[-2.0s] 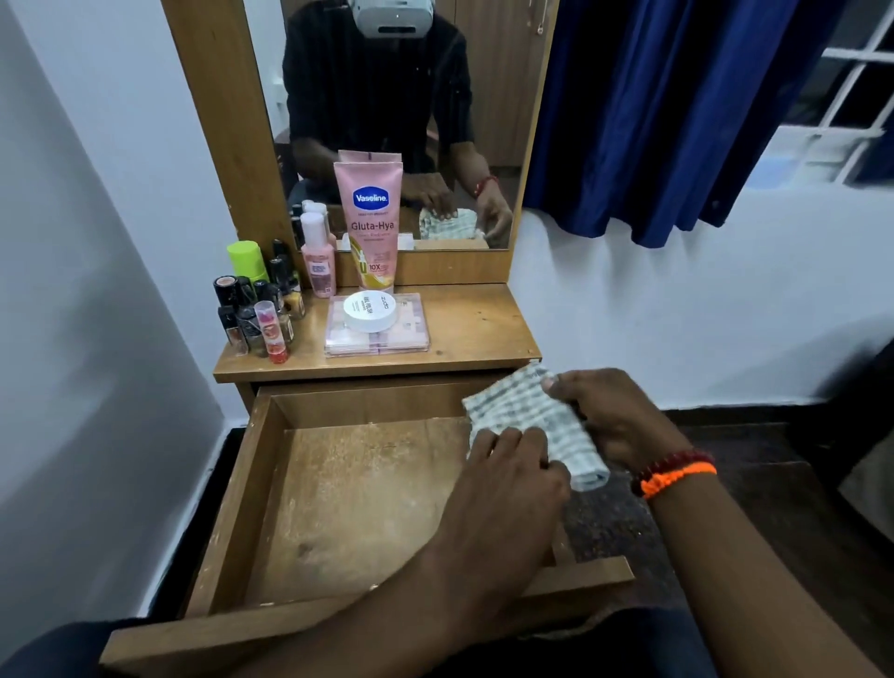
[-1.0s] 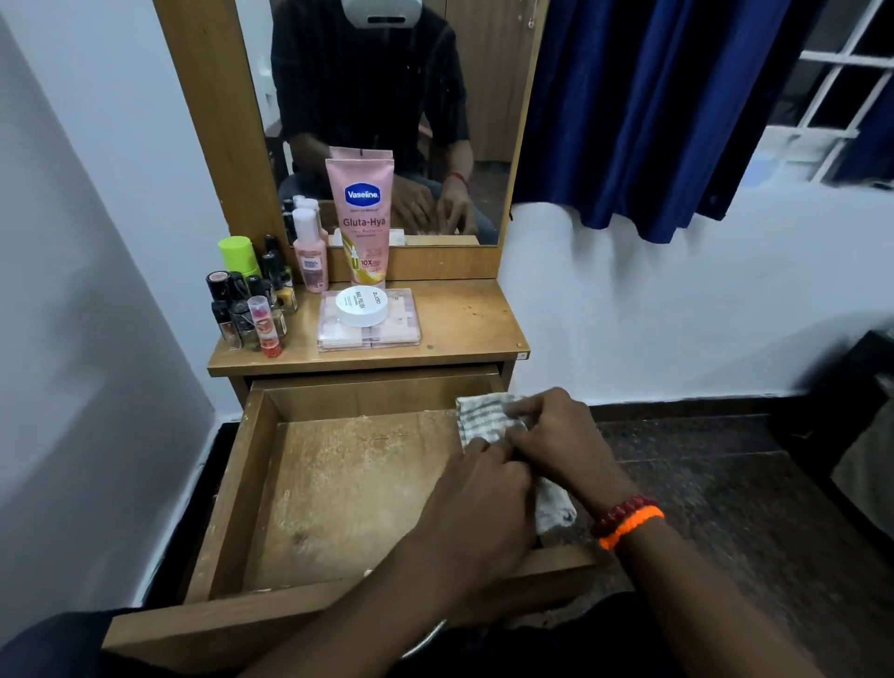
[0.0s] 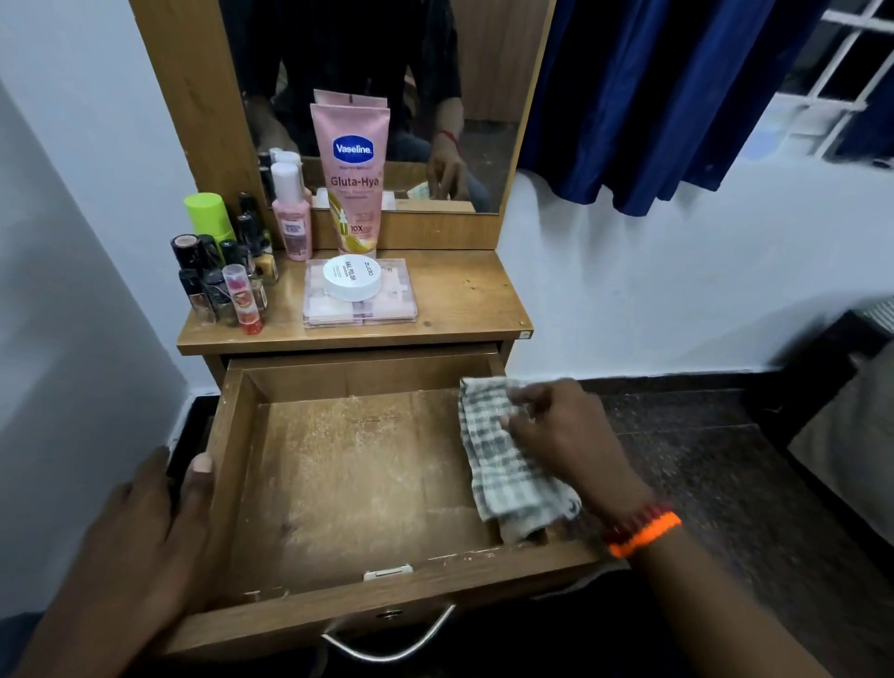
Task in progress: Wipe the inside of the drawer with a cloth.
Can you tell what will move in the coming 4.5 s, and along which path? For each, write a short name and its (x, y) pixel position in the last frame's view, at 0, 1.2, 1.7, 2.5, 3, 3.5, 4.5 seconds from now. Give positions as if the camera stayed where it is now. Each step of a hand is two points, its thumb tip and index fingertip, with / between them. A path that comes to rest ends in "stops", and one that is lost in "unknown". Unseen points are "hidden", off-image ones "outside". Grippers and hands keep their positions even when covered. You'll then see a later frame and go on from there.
checkered cloth: (503, 459) (474, 460) (449, 481) (407, 516) (268, 557) (257, 533) (205, 387)
left hand: (209, 460)/(178, 449) (200, 452)/(203, 421) unknown
right hand: (509, 418)/(510, 396) (452, 550)/(459, 547) unknown

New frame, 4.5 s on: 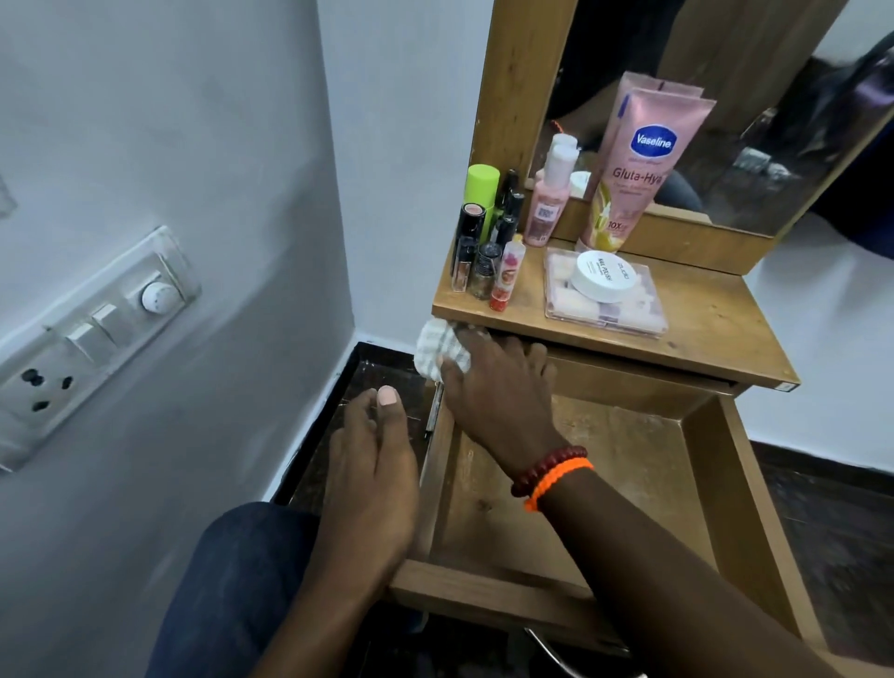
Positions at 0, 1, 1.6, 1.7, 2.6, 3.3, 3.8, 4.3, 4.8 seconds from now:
checkered cloth: (440, 350) (516, 409) (477, 483) (480, 481) (483, 418) (494, 417) (582, 435) (519, 430) (571, 435)
left hand: (386, 385)/(401, 386) (398, 385)/(401, 375) (405, 391)/(430, 401) (409, 394)/(428, 404) (433, 413)/(436, 389) (451, 429)/(451, 464) (451, 429)/(451, 480) (460, 431)/(451, 473) (465, 433)/(454, 467)
right hand: (448, 358)/(457, 332) (523, 400)/(511, 357) (493, 525)/(475, 510) (484, 524)/(460, 505) (471, 425)/(467, 412) (480, 440)/(474, 391) (566, 458)/(551, 403) (521, 448)/(506, 395) (553, 442)/(559, 403)

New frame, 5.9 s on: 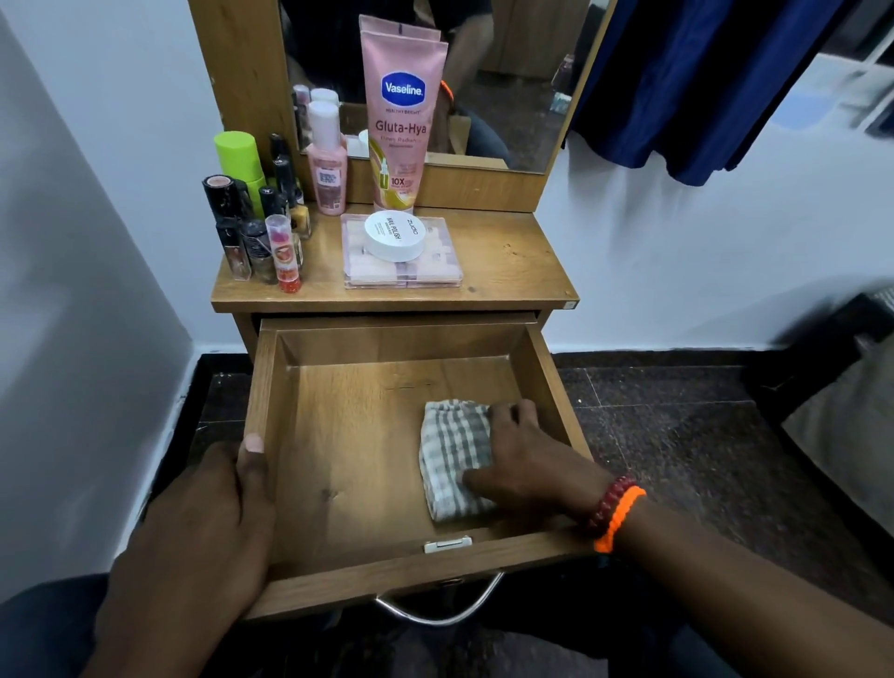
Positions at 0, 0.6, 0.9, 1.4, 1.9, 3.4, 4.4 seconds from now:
checkered cloth: (455, 456) (407, 412) (445, 398) (477, 475) (395, 484) (402, 476) (531, 369)
left hand: (251, 437)/(265, 482) (251, 437)/(268, 468) (258, 433)/(265, 472) (269, 433)/(263, 474) (221, 461)/(266, 464) (318, 474)/(358, 408) (505, 412)/(460, 335)
right hand: (459, 481)/(486, 405) (405, 441)/(431, 367) (441, 424)/(471, 355) (517, 477)/(495, 453) (438, 491)/(434, 487) (464, 493)/(424, 406) (566, 356)/(543, 330)

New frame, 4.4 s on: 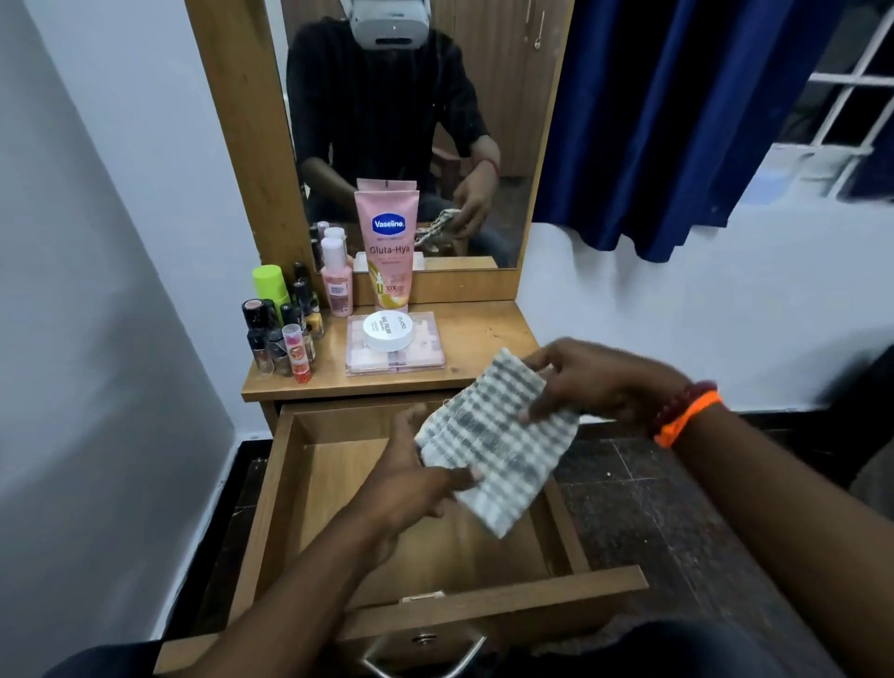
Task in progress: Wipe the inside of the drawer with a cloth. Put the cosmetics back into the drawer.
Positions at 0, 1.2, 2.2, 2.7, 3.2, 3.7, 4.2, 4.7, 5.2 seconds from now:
checkered cloth: (499, 438) (481, 332) (500, 325) stops
clear plastic case with round white jar: (395, 341) (404, 334) (389, 388) (406, 470) (436, 461) (450, 461) (356, 457) stops
left hand: (477, 477)/(439, 411) (388, 329)/(372, 331) (345, 390)/(336, 403) (375, 478)/(357, 484) (409, 471)/(403, 472) (442, 471)/(432, 474) (247, 333)/(244, 306) (276, 339)/(275, 327) (283, 336)/(279, 318)
right hand: (529, 424)/(511, 402) (452, 272)/(471, 285) (381, 363)/(433, 353) (390, 452)/(439, 453) (445, 439)/(470, 434) (471, 442)/(489, 440) (299, 341)/(296, 310) (295, 330)/(292, 323) (312, 332)/(310, 327)

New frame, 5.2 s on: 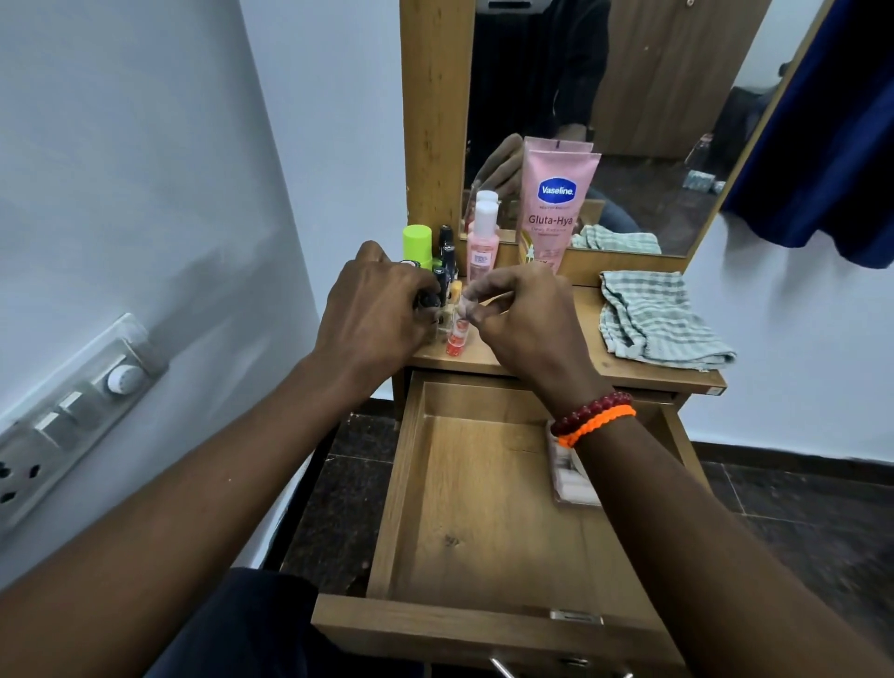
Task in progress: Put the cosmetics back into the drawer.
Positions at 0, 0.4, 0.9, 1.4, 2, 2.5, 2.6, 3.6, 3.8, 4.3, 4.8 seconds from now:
pink and red lip balm tube: (460, 328) (465, 343) (467, 407) (463, 412) (463, 409) (462, 402) stops
dark round nail polish bottle: (432, 317) (441, 321) (442, 408) hidden hidden (433, 403) stops
slim pinkish nail polish bottle: (409, 314) (409, 314) (409, 314) (409, 314) (409, 314) (412, 316) (412, 316) (436, 427) (431, 425) (435, 424) (426, 420)
square beige nail polish bottle: hidden hidden (439, 307) (439, 307) (439, 307) (439, 307) (438, 310) (481, 422) (468, 426) (457, 429) (456, 417)
left hand: (439, 303)/(435, 282) (454, 314)/(446, 290) (434, 407)/(453, 397) (441, 396)/(446, 391) (441, 404)/(446, 387) (408, 291)/(404, 265) (411, 287)/(405, 271) (441, 425)/(458, 409) (434, 421)/(447, 422) (430, 417)/(446, 413) (414, 304)/(410, 281)
right hand: (468, 301)/(466, 297) (475, 314)/(476, 311) (476, 397)/(465, 406) (471, 397)/(464, 419) (468, 394)/(461, 418) (446, 274)/(447, 243) (440, 268)/(441, 250) (488, 396)/(480, 389) (479, 404)/(475, 407) (456, 405)/(458, 412) (460, 316)/(465, 304)

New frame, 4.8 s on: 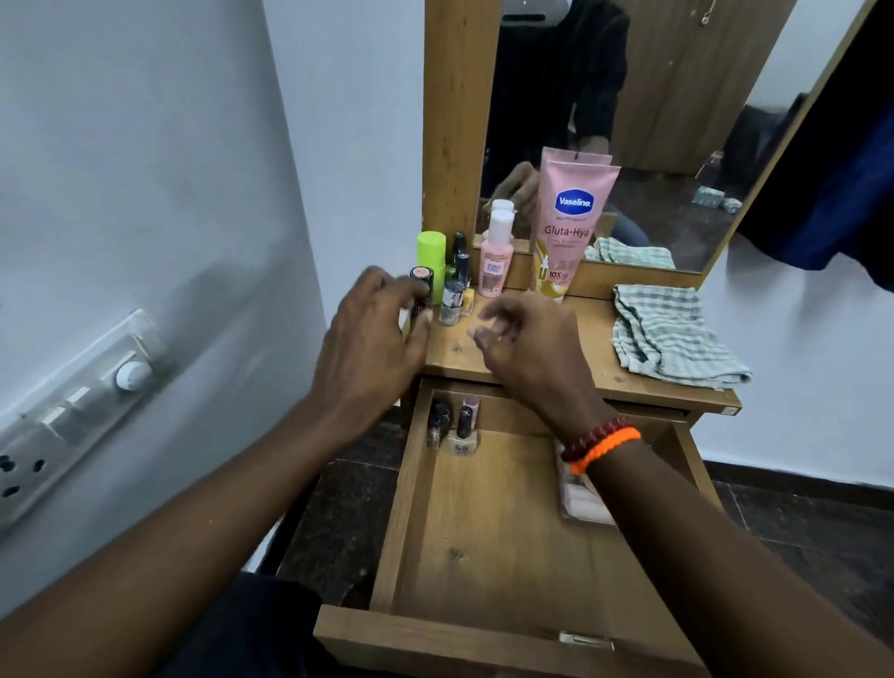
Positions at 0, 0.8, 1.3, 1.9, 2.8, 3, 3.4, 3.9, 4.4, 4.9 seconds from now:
black lipstick tube: (420, 291) (444, 321) (443, 446) (440, 443) stops
clear nail polish bottle: (451, 298) (480, 345) (468, 453) stops
grey glitter nail polish bottle: hidden hidden (426, 294) (426, 294) (426, 284) (420, 297) (455, 462) (433, 478) stops
square yellow nail polish bottle: (467, 292) (467, 292) (467, 292) (467, 292) (457, 296) (467, 307) (501, 465) (460, 482) stops
left hand: (427, 311)/(424, 288) (457, 310)/(442, 271) (446, 447)/(458, 438) (447, 451)/(455, 434) (432, 281)/(423, 274) (429, 293)/(423, 278) (460, 470)/(475, 440) (429, 480)/(446, 474) (436, 479)/(447, 467) (442, 258)/(427, 218)
right hand: (472, 325)/(477, 314) (477, 334)/(484, 317) (469, 448)/(471, 440) (456, 455)/(467, 443) (464, 260)/(465, 260) (481, 272)/(475, 267) (502, 435)/(501, 423) (468, 462)/(459, 457) (454, 463)/(466, 447) (474, 261)/(469, 246)

